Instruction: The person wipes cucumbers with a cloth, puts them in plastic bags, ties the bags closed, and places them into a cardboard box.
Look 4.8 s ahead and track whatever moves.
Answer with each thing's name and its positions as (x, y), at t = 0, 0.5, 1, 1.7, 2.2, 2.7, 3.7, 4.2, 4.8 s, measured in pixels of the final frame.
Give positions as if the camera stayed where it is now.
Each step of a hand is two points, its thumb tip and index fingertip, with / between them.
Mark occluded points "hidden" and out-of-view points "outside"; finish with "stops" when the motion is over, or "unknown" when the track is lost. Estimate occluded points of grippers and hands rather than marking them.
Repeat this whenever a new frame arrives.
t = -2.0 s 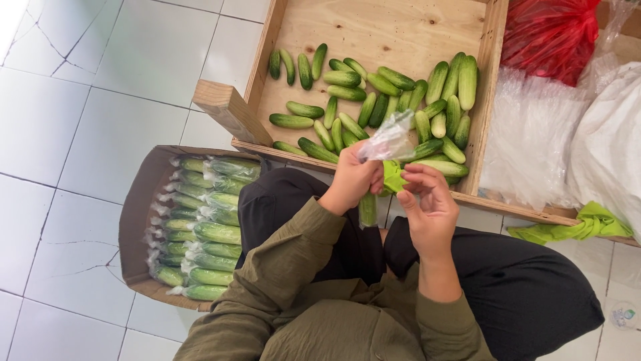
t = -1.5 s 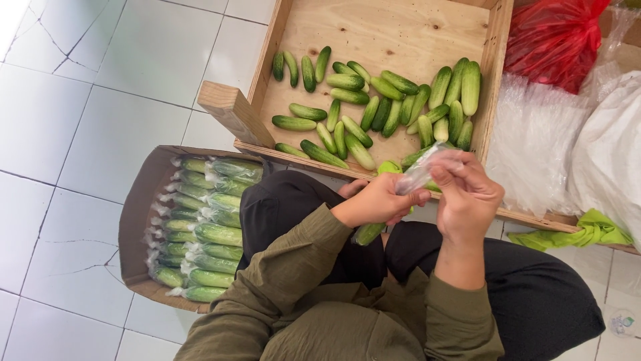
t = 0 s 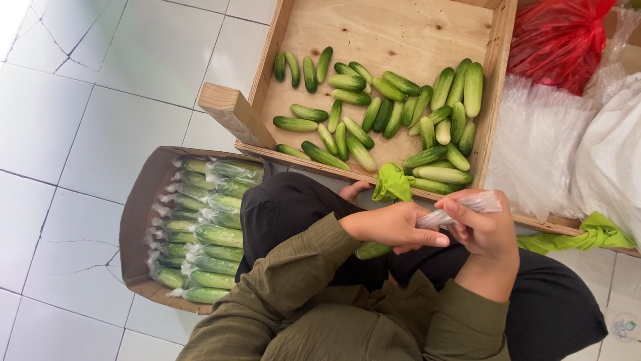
cucumber in a clear plastic bag: (386, 243) (384, 240) (374, 237) (396, 187) (411, 217) (403, 175) (397, 175) (407, 189) (401, 189)
left hand: (446, 243)/(416, 243) (436, 212)/(408, 235) (432, 219)/(402, 235) (415, 186)/(418, 182) (409, 175)/(411, 174) (403, 163)/(398, 160) (399, 163)/(400, 162) (417, 182)/(412, 176) (410, 175)/(405, 172)
right hand: (449, 201)/(443, 203) (514, 158)/(502, 160) (452, 203)/(440, 193) (467, 196)/(458, 191) (418, 168)/(413, 165) (382, 171)/(382, 168) (399, 173)/(401, 170) (420, 175)/(421, 175) (409, 177)/(415, 174)

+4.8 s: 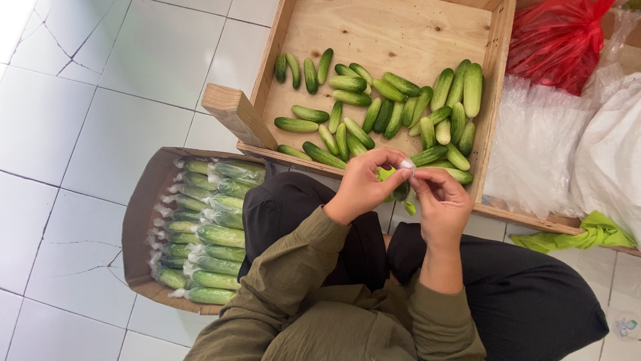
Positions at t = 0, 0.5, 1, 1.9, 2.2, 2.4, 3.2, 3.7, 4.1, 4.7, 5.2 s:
cucumber in a clear plastic bag: (403, 186) (408, 186) (410, 186) (383, 209) (383, 214) (382, 219) (380, 216) (306, 192) (213, 170) (236, 178) (235, 184)
left hand: (412, 171)/(407, 168) (417, 186)/(414, 178) (414, 184)/(422, 175) (411, 173)/(414, 163) (415, 182)/(420, 172) (419, 184)/(423, 175) (402, 185)/(409, 172) (284, 167)/(283, 149) (215, 185)/(198, 177) (217, 195)/(199, 179) (202, 199)/(190, 182)
right hand: (410, 173)/(417, 171) (414, 179)/(420, 169) (421, 176)/(429, 178) (422, 175)/(425, 167) (421, 177)/(423, 172) (428, 173)/(424, 179) (465, 167)/(455, 163) (284, 220)/(286, 192) (206, 193)/(199, 172) (247, 187)/(245, 170) (253, 180)/(251, 178)

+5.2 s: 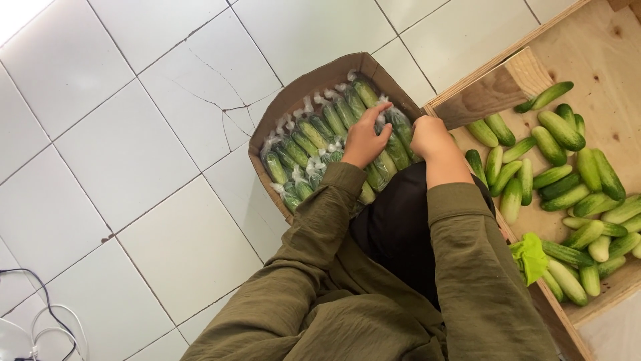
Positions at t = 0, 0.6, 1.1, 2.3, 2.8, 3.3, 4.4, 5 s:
small lime-green wiping cloth: (529, 257) (529, 257) (526, 246) (515, 247) (526, 248) (609, 280) (624, 289) (605, 265)
pale green cucumber: (494, 165) (494, 165) hidden (475, 166) (578, 207) (572, 265) (613, 269) (594, 271)
left hand: (389, 125)/(392, 101) (387, 132)/(392, 120) (601, 206)/(613, 207) (491, 156)/(487, 142) (581, 216)/(593, 189) (588, 264)/(623, 258) (632, 250)/outside (618, 259)/(622, 268)
right hand: (420, 139)/(414, 134) (476, 138)/(473, 131) (520, 257)/(550, 255) (531, 260)/(546, 256) (551, 268)/(561, 261) outside outside outside

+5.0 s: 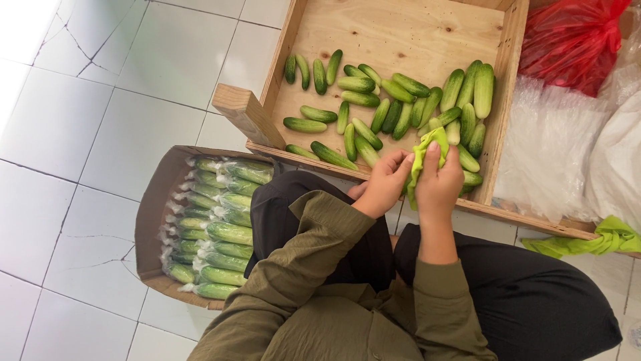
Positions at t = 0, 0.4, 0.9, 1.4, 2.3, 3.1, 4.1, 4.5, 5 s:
small lime-green wiping cloth: (428, 158) (405, 157) (416, 170) (414, 172) (422, 176) (426, 174) (424, 176) (387, 188) (420, 181)
pale green cucumber: (412, 172) (399, 155) (405, 179) (406, 181) (410, 189) (411, 188) (410, 191) (389, 164) (409, 192)
left hand: (411, 154)/(421, 157) (390, 140)/(401, 141) (409, 152)/(419, 154) (413, 152)/(417, 155) (421, 158)/(420, 160) (432, 164)/(430, 160) (421, 161)/(422, 162) (377, 145)/(385, 139) (416, 162)/(417, 167)
right hand: (434, 146)/(432, 147) (407, 157)/(414, 130) (421, 159)/(426, 149) (425, 160)/(423, 148) (439, 158)/(425, 171) (446, 155)/(434, 160) (438, 159)/(431, 173) (390, 180)/(405, 153) (436, 161)/(427, 173)

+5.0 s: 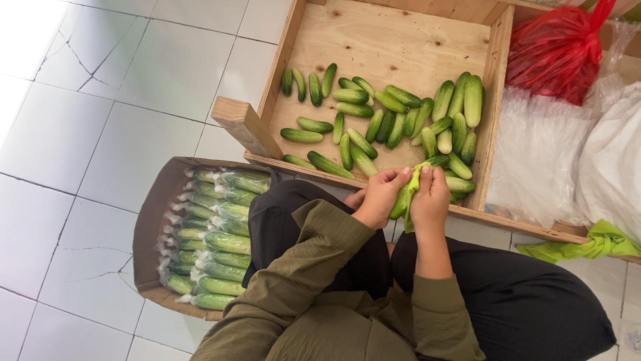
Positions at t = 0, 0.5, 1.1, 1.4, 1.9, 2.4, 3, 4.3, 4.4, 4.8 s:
small lime-green wiping cloth: (414, 187) (385, 193) (415, 184) (393, 189) (418, 195) (423, 193) (401, 194) (402, 191) (413, 194) (427, 194)
pale green cucumber: (404, 198) (390, 175) (404, 197) (395, 179) (409, 206) (415, 201) (407, 180) (402, 185) (405, 193) (417, 202)
left hand: (409, 169)/(411, 173) (382, 154)/(389, 157) (415, 165)/(413, 171) (393, 156)/(398, 156) (421, 177)/(423, 183) (418, 174)/(425, 169) (401, 160)/(411, 159) (403, 165)/(406, 170) (414, 171)/(418, 173) (432, 179)/(434, 172)
right hand: (429, 167)/(421, 179) (388, 183)/(405, 161) (425, 167)/(419, 176) (392, 185)/(413, 160) (434, 165)/(422, 178) (441, 168)/(424, 171) (409, 175)/(423, 156) (420, 173)/(413, 159) (431, 172)/(418, 162) (443, 169)/(429, 169)

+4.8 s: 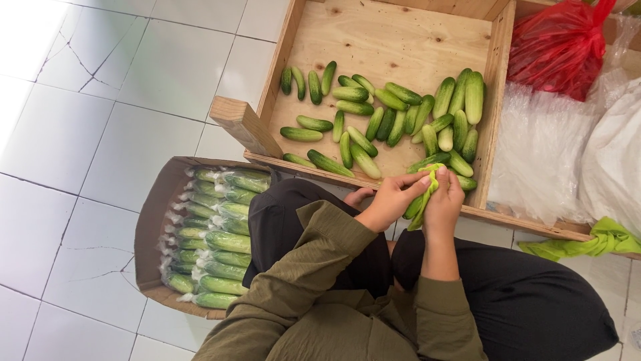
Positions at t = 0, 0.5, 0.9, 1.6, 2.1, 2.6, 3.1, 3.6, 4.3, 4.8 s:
small lime-green wiping cloth: (427, 193) (388, 193) (415, 186) (409, 185) (401, 195) (416, 197) (406, 198) (412, 183) (395, 225) (395, 225)
pale green cucumber: (417, 201) (388, 171) (407, 188) (405, 186) (403, 186) (405, 205) (398, 195) (400, 181) (403, 188) (413, 193)
left hand: (431, 178)/(433, 171) (380, 160)/(385, 153) (410, 169)/(415, 163) (406, 164)/(414, 165) (406, 163)/(406, 172) (412, 177)/(416, 185) (405, 170)/(409, 174) (402, 159)/(405, 166) (404, 166)/(409, 171) (416, 173)/(416, 172)
right hand: (442, 168)/(428, 168) (397, 188)/(402, 161) (414, 184)/(434, 164) (421, 174)/(419, 167) (408, 176)/(417, 160) (428, 167)/(424, 185) (415, 172)/(420, 181) (409, 186)/(418, 174) (403, 202)/(407, 189) (431, 187)/(419, 181)

